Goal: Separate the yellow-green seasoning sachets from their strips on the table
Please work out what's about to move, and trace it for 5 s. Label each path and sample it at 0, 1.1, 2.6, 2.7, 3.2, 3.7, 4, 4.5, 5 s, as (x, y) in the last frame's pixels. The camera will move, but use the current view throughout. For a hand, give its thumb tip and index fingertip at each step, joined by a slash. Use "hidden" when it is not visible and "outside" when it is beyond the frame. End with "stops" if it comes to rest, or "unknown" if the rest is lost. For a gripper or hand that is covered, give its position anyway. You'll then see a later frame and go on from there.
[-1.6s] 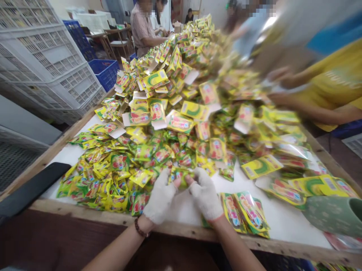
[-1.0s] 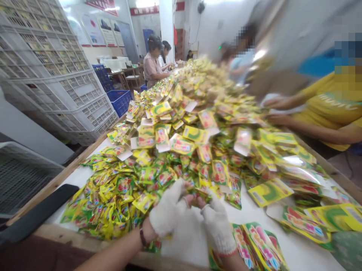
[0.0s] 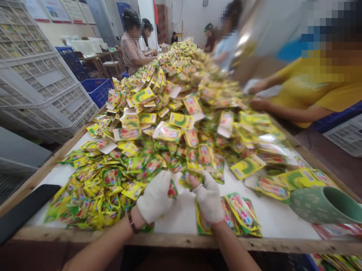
yellow-green cardboard packet: (171, 188) (178, 190) (169, 189) (173, 189) (175, 212) (173, 216) (174, 217) (175, 216) (221, 214)
left hand: (170, 190)/(172, 176) (178, 193)/(178, 180) (173, 186)/(173, 187) (174, 190)/(174, 185) (172, 210)/(173, 196) (168, 205)/(172, 203) (170, 199)/(172, 207) (168, 208)/(175, 201) (175, 169)/(176, 168)
right hand: (191, 175)/(190, 171) (187, 185)/(181, 184) (183, 183)/(186, 181) (180, 188)/(187, 183) (183, 200)/(180, 200) (179, 202)/(180, 208) (179, 197)/(180, 207) (181, 207)/(175, 207) (208, 183)/(205, 184)

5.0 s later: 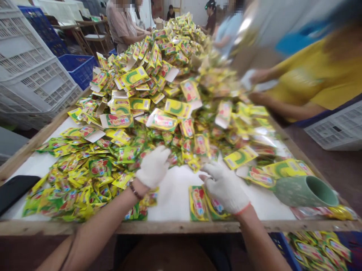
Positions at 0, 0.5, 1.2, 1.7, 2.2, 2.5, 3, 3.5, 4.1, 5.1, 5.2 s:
yellow-green cardboard packet: (162, 120) (162, 120) (162, 120) (169, 122) (173, 123) (176, 146) (164, 162) (163, 184) (170, 188) (171, 203) (170, 204)
bunch of yellow-green sachets: hidden (168, 170) (177, 173) (183, 169) (182, 171) (191, 175) (181, 175) (181, 180) (178, 185) hidden hidden
left hand: (169, 160)/(171, 158) (168, 165)/(167, 165) (175, 175)/(169, 172) (168, 131)/(174, 116) (174, 130)/(175, 114) (174, 147)/(166, 130) (160, 165)/(152, 152) (157, 190)/(163, 175) (164, 190)/(170, 176) (166, 192)/(167, 187) (166, 190)/(165, 179)
right hand: (203, 174)/(200, 175) (197, 165)/(193, 162) (178, 172)/(180, 169) (183, 168)/(182, 164) (183, 170)/(181, 165) (197, 169)/(191, 164) (182, 173)/(180, 169) (183, 176)/(183, 175) (181, 185)/(173, 184) (178, 189)/(177, 192) (179, 189)/(176, 185)

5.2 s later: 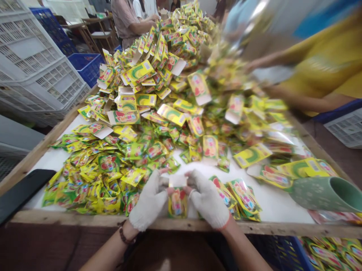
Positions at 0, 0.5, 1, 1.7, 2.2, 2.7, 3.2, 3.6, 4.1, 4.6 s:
yellow-green cardboard packet: (178, 200) (177, 203) (177, 203) (204, 206) (221, 198) hidden hidden hidden hidden hidden
yellow-green cardboard packet: (171, 114) (171, 114) (171, 114) (171, 114) (171, 114) (171, 114) (171, 114) (171, 114) (172, 114) (172, 125)
bunch of yellow-green sachets: hidden hidden hidden hidden hidden (202, 175) (201, 174) (190, 170) (191, 166) (195, 166)
left hand: (173, 187)/(172, 176) (173, 186)/(174, 189) (165, 199)/(177, 198) (187, 189)/(188, 183) (173, 168)/(180, 158) (192, 153)/(194, 150) (191, 160)/(186, 159) (190, 171)/(179, 167) (183, 135)/(184, 129) (178, 124)/(175, 116)
right hand: (186, 186)/(183, 182) (183, 186)/(182, 193) (187, 201)/(179, 202) (209, 185)/(204, 187) (231, 178)/(227, 176) (203, 173)/(199, 173) (205, 171)/(201, 170) (197, 167)/(197, 165) (195, 165)/(194, 164) (203, 168)/(200, 164)

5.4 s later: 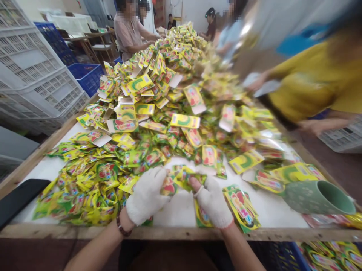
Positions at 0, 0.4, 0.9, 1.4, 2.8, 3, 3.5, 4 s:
yellow-green cardboard packet: (167, 184) (167, 189) (173, 190) (174, 188) (172, 199) (173, 204) (169, 210) (169, 211)
bunch of yellow-green sachets: (189, 179) (186, 187) (186, 185) (184, 184) hidden hidden hidden hidden
left hand: (166, 188)/(168, 173) (161, 191)/(170, 176) (172, 192)/(172, 179) (174, 192)/(172, 177) (171, 193)/(163, 182) (170, 200)/(167, 190) (164, 197)/(166, 194) (163, 198)/(167, 200)
right hand: (190, 176)/(190, 179) (189, 183)/(192, 191) (185, 182)/(185, 182) (189, 184)/(186, 184) (183, 191)/(183, 182) (181, 198)/(178, 188) (176, 196)/(171, 195) (175, 198)/(170, 198)

